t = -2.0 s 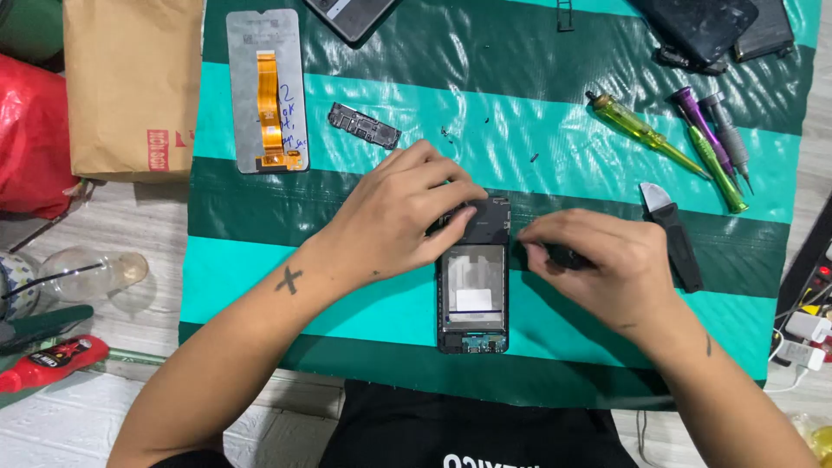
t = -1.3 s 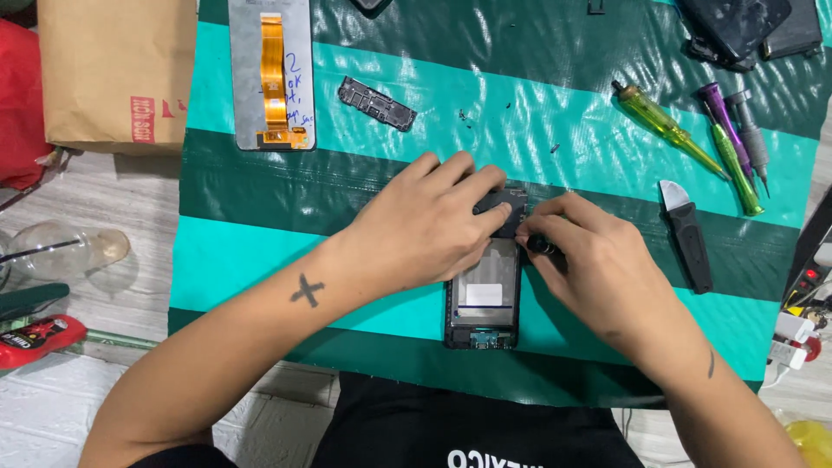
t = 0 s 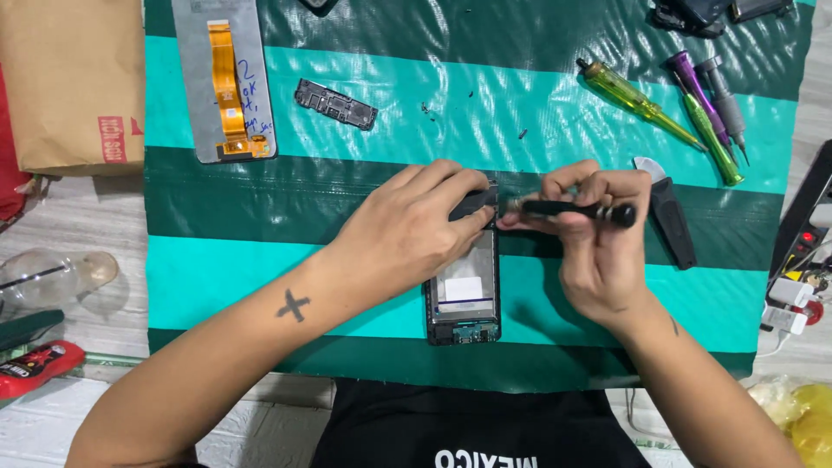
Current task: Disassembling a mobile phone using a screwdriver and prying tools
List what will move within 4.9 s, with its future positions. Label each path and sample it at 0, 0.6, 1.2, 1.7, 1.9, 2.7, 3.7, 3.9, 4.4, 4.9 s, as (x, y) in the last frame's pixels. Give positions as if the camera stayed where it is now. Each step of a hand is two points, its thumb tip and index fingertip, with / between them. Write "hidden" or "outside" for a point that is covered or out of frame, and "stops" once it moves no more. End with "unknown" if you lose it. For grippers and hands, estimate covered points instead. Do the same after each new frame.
black precision screwdriver: (566, 208) (581, 199) (558, 204) (554, 211) (552, 214) (530, 227) (513, 214) (520, 218) hidden hidden
left hand: (476, 222)/(483, 207) (479, 226)/(482, 211) (480, 231)/(475, 219) (483, 231)/(477, 221) (482, 235)/(482, 221) (483, 231)/(479, 219) (502, 233)/(485, 162) (450, 159)/(443, 120) (412, 110)/(421, 92) (407, 104)/(421, 94)
right hand: (562, 210)/(589, 197) (544, 206)/(563, 194) (512, 221)/(527, 206) (509, 226)/(523, 211) (507, 228)/(522, 212) (520, 234)/(523, 198) (500, 226)/(512, 188) (530, 238)/(515, 187) (512, 246)/(492, 211) (521, 242)/(507, 212)

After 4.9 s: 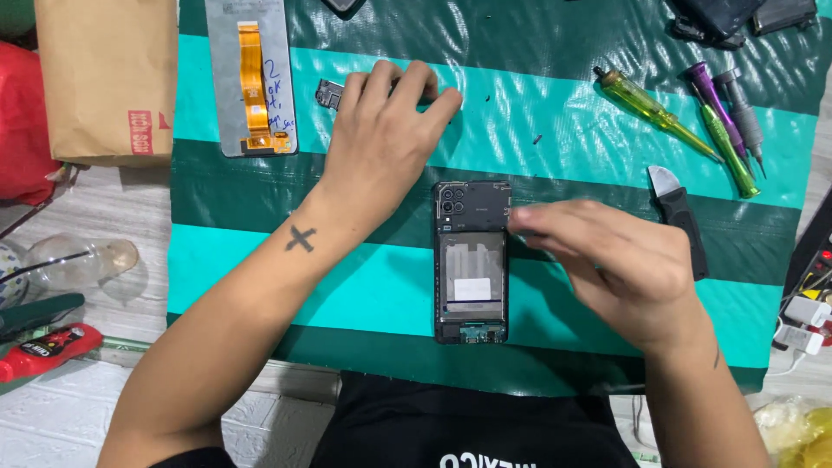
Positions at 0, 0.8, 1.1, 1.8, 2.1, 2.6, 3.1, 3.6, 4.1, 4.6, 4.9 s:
black precision screwdriver: hidden (536, 235) (544, 228) (567, 224) (576, 218) (554, 220) (547, 219) (537, 223) (523, 221) (517, 216) (524, 220)
left hand: (427, 105)/(441, 96) (480, 220)/(487, 213) (482, 216)/(490, 206) (482, 222)/(488, 214) (474, 225)/(492, 209) (476, 232)/(480, 213) (475, 233)/(478, 213) (472, 234)/(478, 213) (472, 235)/(473, 218) (469, 234)/(492, 199) (521, 244)/(515, 161)
right hand: (536, 248)/(523, 217) (538, 239)/(544, 218) (542, 230)/(550, 209) (545, 222)/(599, 165) (568, 217)/(605, 201) (546, 223)/(584, 211) (539, 221)/(578, 209) (513, 228)/(557, 210) (513, 230)/(549, 218) (531, 227)/(527, 180) (508, 227)/(530, 202)

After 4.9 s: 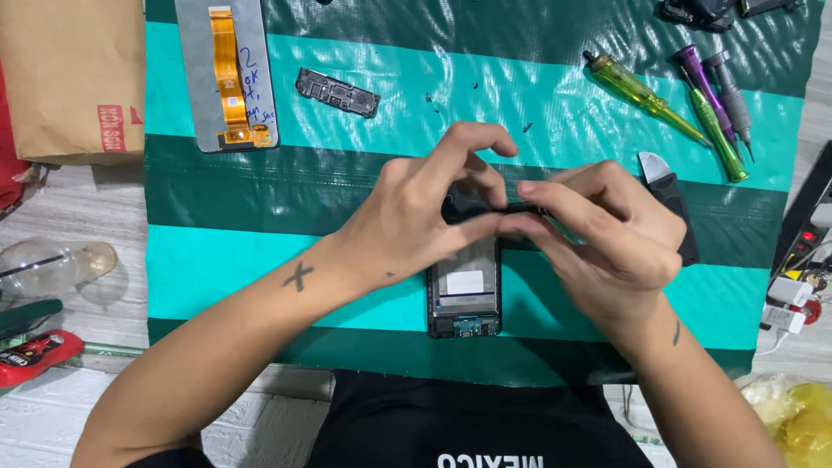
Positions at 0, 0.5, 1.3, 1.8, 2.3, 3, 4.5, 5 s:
black precision screwdriver: (520, 208) (498, 214) (492, 212) (492, 216) hidden hidden (497, 212) (495, 217)
left hand: (517, 233)/(510, 146) (508, 229)/(513, 133) (510, 241)/(505, 87) (463, 235)/(493, 170) (452, 225)/(482, 172) stops
right hand: (504, 216)/(527, 189) (490, 220)/(500, 191) (486, 227)/(490, 192) (487, 230)/(494, 193) (497, 234)/(483, 213) (500, 234)/(489, 200) (497, 232)/(496, 182) (499, 225)/(496, 197)

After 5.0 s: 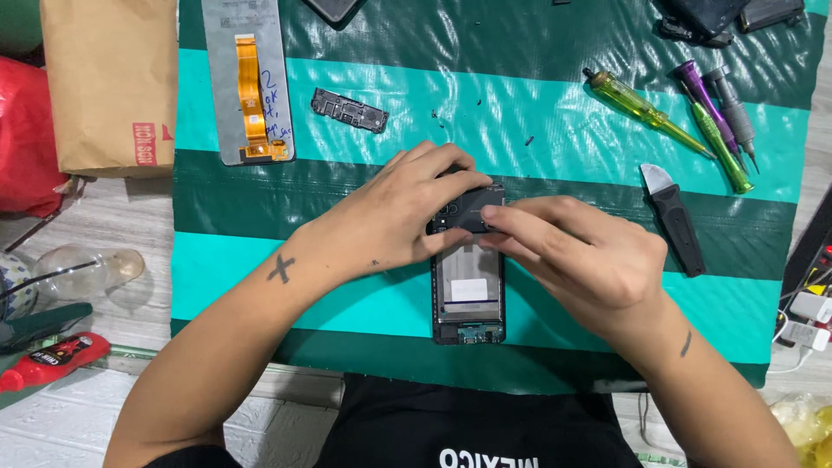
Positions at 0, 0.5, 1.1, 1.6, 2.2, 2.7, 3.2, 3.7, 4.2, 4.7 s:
black precision screwdriver: (491, 227) (493, 224) (499, 222) (586, 211) (575, 220) (582, 196) (542, 217) (542, 210) (551, 219) (550, 195)
left hand: (460, 237)/(486, 183) (461, 238)/(487, 184) (457, 236)/(484, 184) (426, 107)/(442, 84) (438, 104)/(436, 100) (474, 151)/(482, 158) (501, 194)/(496, 191) (503, 192)/(504, 186) (499, 202)/(501, 193) (487, 203)/(482, 170)
right hand: (496, 235)/(492, 208) (494, 237)/(500, 209) (492, 227)/(505, 189) (598, 180)/(613, 144) (585, 184)/(590, 150) (570, 190)/(555, 161) (522, 197)/(519, 187) (520, 192)/(522, 182) (520, 200)/(522, 190) (527, 196)/(524, 180)

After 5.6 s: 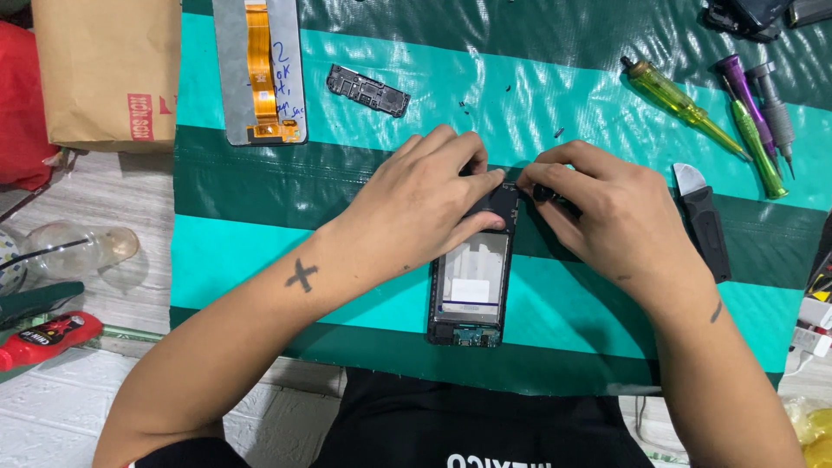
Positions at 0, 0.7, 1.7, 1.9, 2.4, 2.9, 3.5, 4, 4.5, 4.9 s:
black precision screwdriver: (553, 198) (564, 190) (608, 190) (605, 193) (600, 199) (594, 201) (583, 171) (556, 182) (561, 182) (566, 180)
left hand: (495, 218)/(491, 179) (497, 222)/(496, 180) (495, 225)/(515, 187) (495, 225)/(512, 189) (496, 226)/(515, 188) (497, 224)/(515, 182) (494, 222)/(511, 181) stops
right hand: (539, 204)/(528, 177) (562, 201)/(540, 168) (572, 188)/(613, 178) (568, 191)/(606, 179) (561, 195)/(599, 184) (555, 196)/(588, 185) (541, 182)/(608, 113) (562, 176)/(560, 135) (575, 198)/(556, 143) (552, 202)/(554, 117)

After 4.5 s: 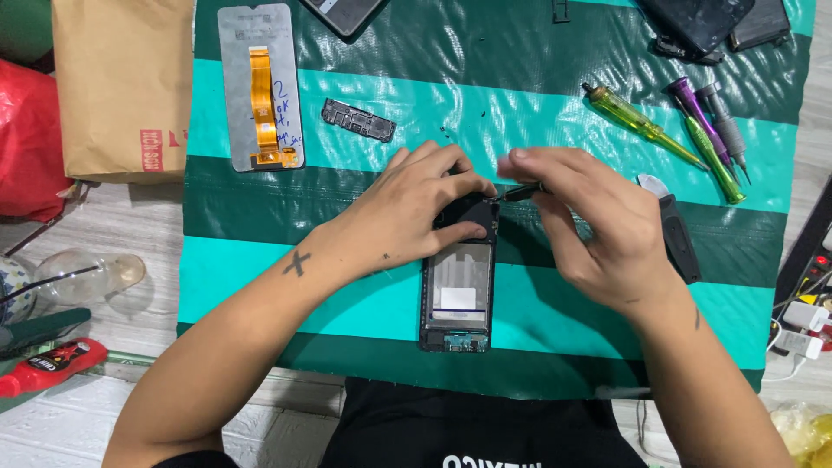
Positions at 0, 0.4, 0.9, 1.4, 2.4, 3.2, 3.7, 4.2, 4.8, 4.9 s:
opened black smartphone: (459, 270) (460, 271) (462, 276) (465, 271) (465, 271) (463, 268) (496, 234) (496, 234) (492, 221) (493, 219)
black precision screwdriver: (523, 191) (525, 190) (527, 190) (530, 190) (522, 198) (622, 158) (606, 100) (602, 113) stops
small black plastic speaker cover: (358, 120) (358, 120) (358, 120) (358, 120) (358, 120) (358, 120) (364, 117) (371, 115) (393, 104) (392, 95)
left hand: (477, 235)/(488, 195) (472, 233)/(483, 193) (447, 224)/(448, 200) (524, 216)/(525, 125) (503, 210)/(514, 93) (438, 240)/(431, 184) (411, 107)/(418, 69) (364, 127)/(365, 98) (397, 111)/(412, 64) (391, 101)/(409, 52)
right hand: (541, 206)/(517, 158) (520, 211)/(511, 136) (499, 203)/(476, 168) (505, 198)/(503, 145) (516, 203)/(496, 156) (607, 146)/(704, 75) (608, 126)/(592, 60) (519, 238)/(506, 192) (517, 314)/(499, 226) (515, 310)/(498, 222)

